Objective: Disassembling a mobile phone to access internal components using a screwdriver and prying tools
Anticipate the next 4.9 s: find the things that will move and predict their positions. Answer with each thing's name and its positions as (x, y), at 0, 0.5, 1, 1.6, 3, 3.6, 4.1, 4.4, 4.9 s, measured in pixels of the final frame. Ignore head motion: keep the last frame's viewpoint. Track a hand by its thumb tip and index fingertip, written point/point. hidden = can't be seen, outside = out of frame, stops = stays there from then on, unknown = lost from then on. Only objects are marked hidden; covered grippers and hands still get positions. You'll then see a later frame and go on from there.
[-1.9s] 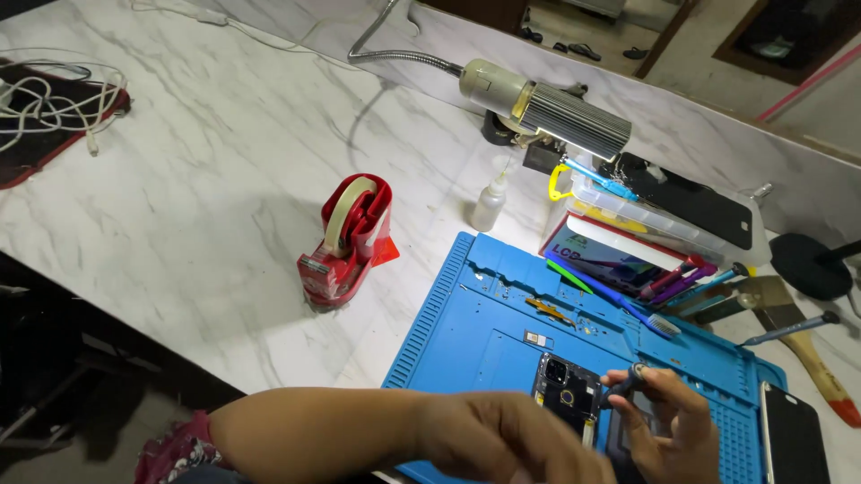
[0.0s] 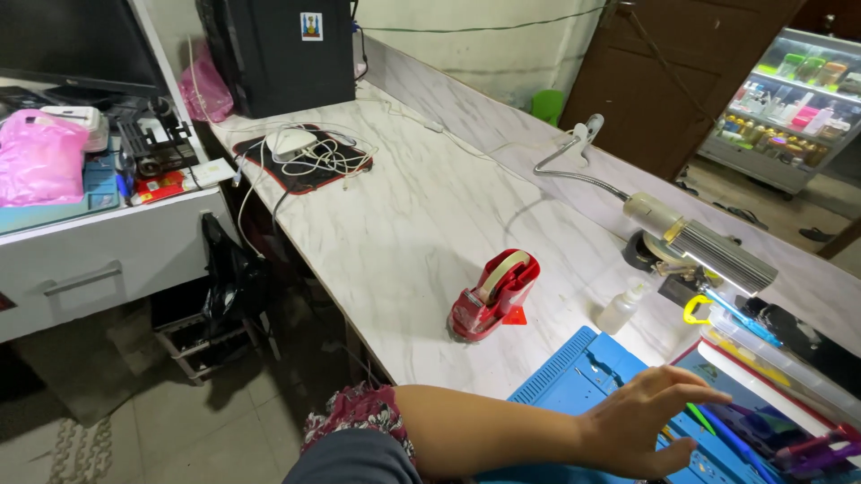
left hand: (689, 436)/(722, 398) (522, 288)/(513, 292) (723, 460)/(714, 470) outside outside outside outside outside outside

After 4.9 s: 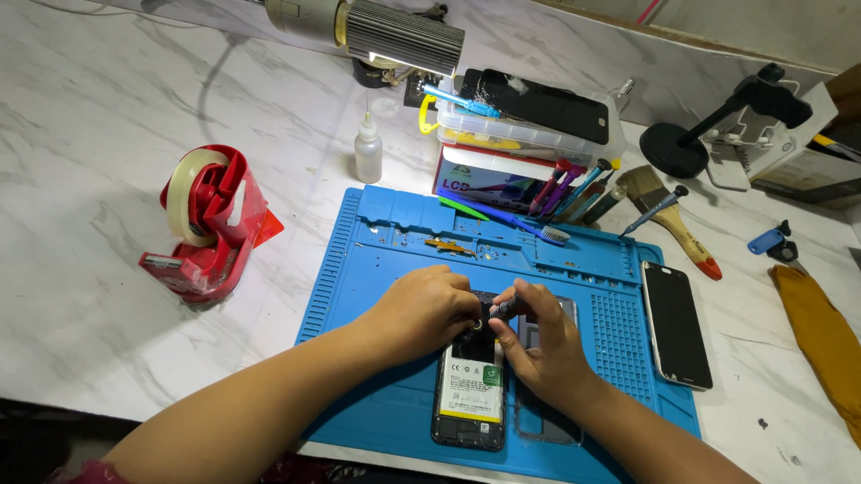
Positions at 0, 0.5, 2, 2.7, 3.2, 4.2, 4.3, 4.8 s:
dark precision screwdriver: (506, 308) (519, 311) (487, 310) (489, 315) (489, 316) (491, 312) (496, 312) (542, 276)
left hand: (473, 324)/(475, 315) (475, 322)/(473, 317) (430, 300)/(426, 305) (388, 295)/(394, 292) (378, 325)/(391, 338) (458, 324)/(467, 314) (461, 328)/(467, 316) (467, 324)/(467, 324)
right hand: (497, 331)/(519, 285) (502, 328)/(539, 290) (477, 332)/(509, 305) (484, 327)/(506, 299) (485, 339)/(507, 308) (482, 337)/(507, 299) (486, 334)/(513, 295) (523, 294)/(565, 258)

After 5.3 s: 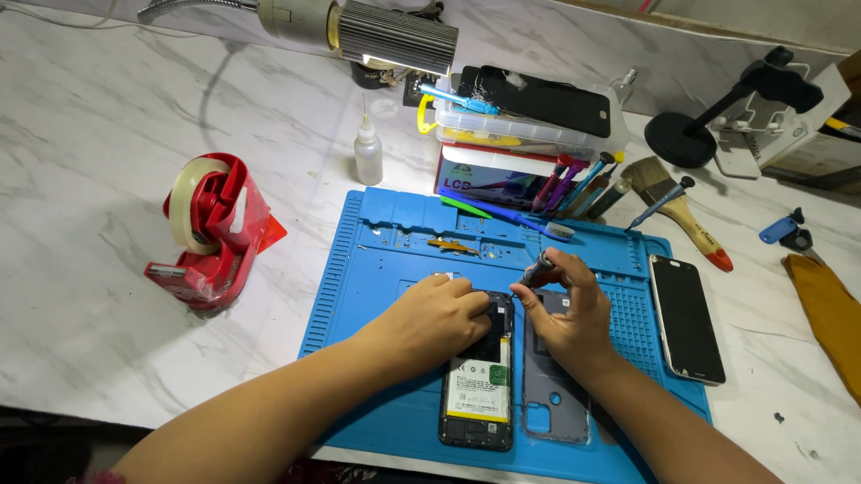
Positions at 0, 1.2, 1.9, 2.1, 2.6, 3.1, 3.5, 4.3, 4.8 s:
dark precision screwdriver: (537, 273) (531, 277) (534, 279) (533, 275) (538, 275) (533, 277) (536, 280) (546, 287) (511, 306)
left hand: (477, 314)/(469, 327) (474, 303)/(467, 317) (468, 305)/(462, 312) (468, 305)/(462, 312) (469, 306)/(462, 312) (466, 308)/(462, 312) (466, 308)/(462, 313) (475, 312)/(469, 305) (456, 302)/(455, 296)
right hand: (521, 287)/(557, 250) (520, 293)/(543, 260) (531, 290)/(547, 256) (521, 294)/(547, 255) (524, 294)/(552, 252) (522, 295)/(546, 255) (527, 297)/(547, 256) (521, 299)/(567, 253) (494, 332)/(531, 286)

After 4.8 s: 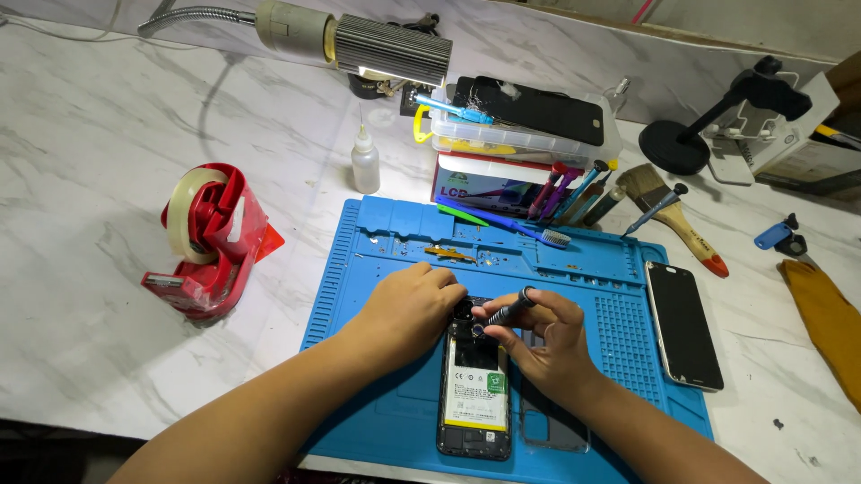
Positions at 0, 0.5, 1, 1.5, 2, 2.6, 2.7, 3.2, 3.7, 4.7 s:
dark precision screwdriver: (507, 312) (494, 321) (484, 317) (487, 325) (483, 327) (485, 314) (484, 321) (484, 318) (485, 313) (489, 323)
left hand: (453, 308)/(452, 303) (459, 315)/(465, 312) (453, 334)/(462, 314) (473, 345)/(474, 337) (467, 342)/(479, 329) (462, 301)/(491, 260) (458, 294)/(489, 261) (449, 263)/(478, 253) (466, 291)/(497, 265) (448, 336)/(456, 335)
right hand: (491, 338)/(526, 292) (480, 347)/(515, 304) (474, 345)/(506, 304) (487, 344)/(494, 319) (488, 348)/(492, 321) (500, 333)/(504, 301) (498, 336)/(502, 308) (496, 339)/(500, 307) (494, 340)/(499, 308) (482, 348)/(505, 305)

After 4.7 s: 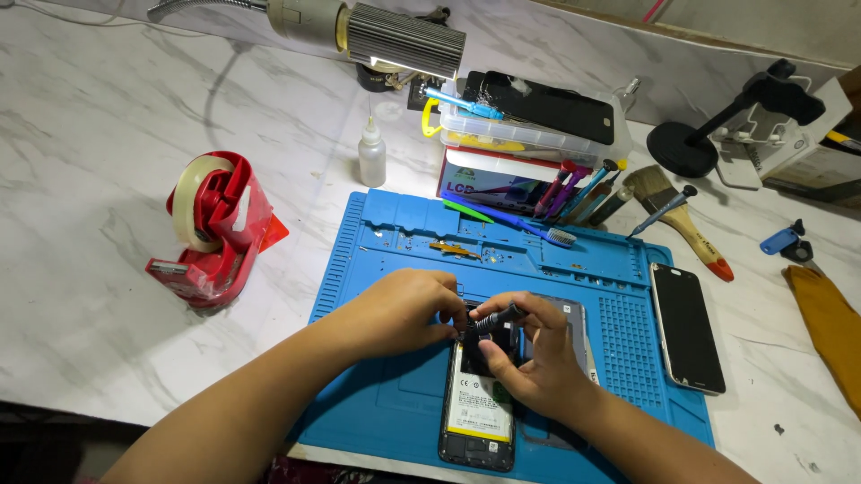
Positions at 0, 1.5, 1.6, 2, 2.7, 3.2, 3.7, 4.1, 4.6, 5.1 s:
dark precision screwdriver: (495, 320) (500, 325) (507, 323) (515, 316) (519, 311) (528, 302) (527, 303) (509, 316) (506, 319) (496, 327)
left hand: (452, 332)/(460, 332) (462, 340)/(459, 335) (463, 338)/(457, 335) (465, 335)/(455, 333) (473, 331)/(465, 329) (468, 329)/(461, 330) (460, 322)/(450, 325) (414, 341)/(410, 334) (405, 339)/(395, 332) (407, 334)/(397, 333)
right hand: (487, 346)/(513, 302) (486, 348)/(519, 306) (493, 344)/(527, 302) (500, 336)/(537, 298) (501, 331)/(540, 294) (509, 323)/(551, 283) (510, 324)/(549, 282) (496, 343)/(519, 293) (494, 348)/(516, 298) (491, 348)/(508, 305)

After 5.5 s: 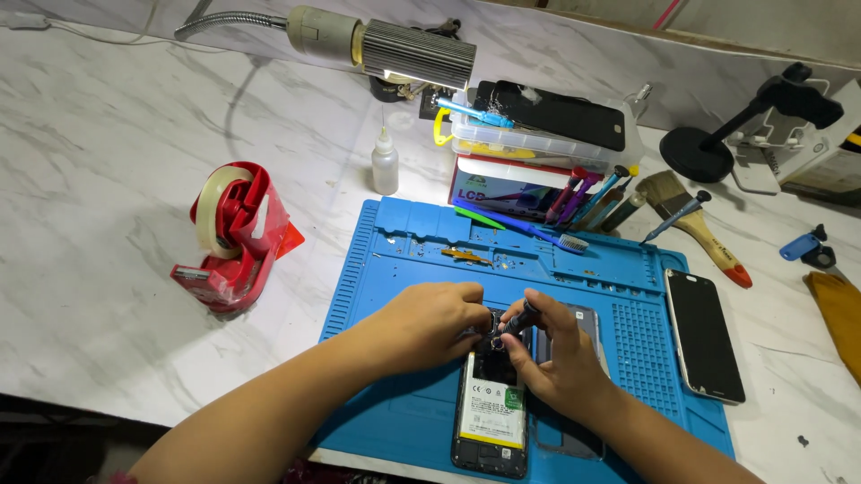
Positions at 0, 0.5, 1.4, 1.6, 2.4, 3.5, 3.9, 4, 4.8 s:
dark precision screwdriver: (519, 321) (550, 307) (534, 293) (534, 293) (533, 292) (512, 330) (513, 332) (514, 328) (519, 321)
left hand: (476, 339)/(474, 333) (493, 348)/(485, 342) (497, 341)/(494, 345) (496, 342)/(500, 334) (494, 338)/(498, 332) (476, 331)/(470, 328) stops
right hand: (504, 351)/(525, 300) (528, 329)/(568, 284) (517, 317)/(547, 267) (516, 315)/(546, 266) (515, 316)/(547, 267) (508, 351)/(519, 305) (501, 353)/(519, 314) (511, 348)/(522, 306) (512, 344)/(527, 296)

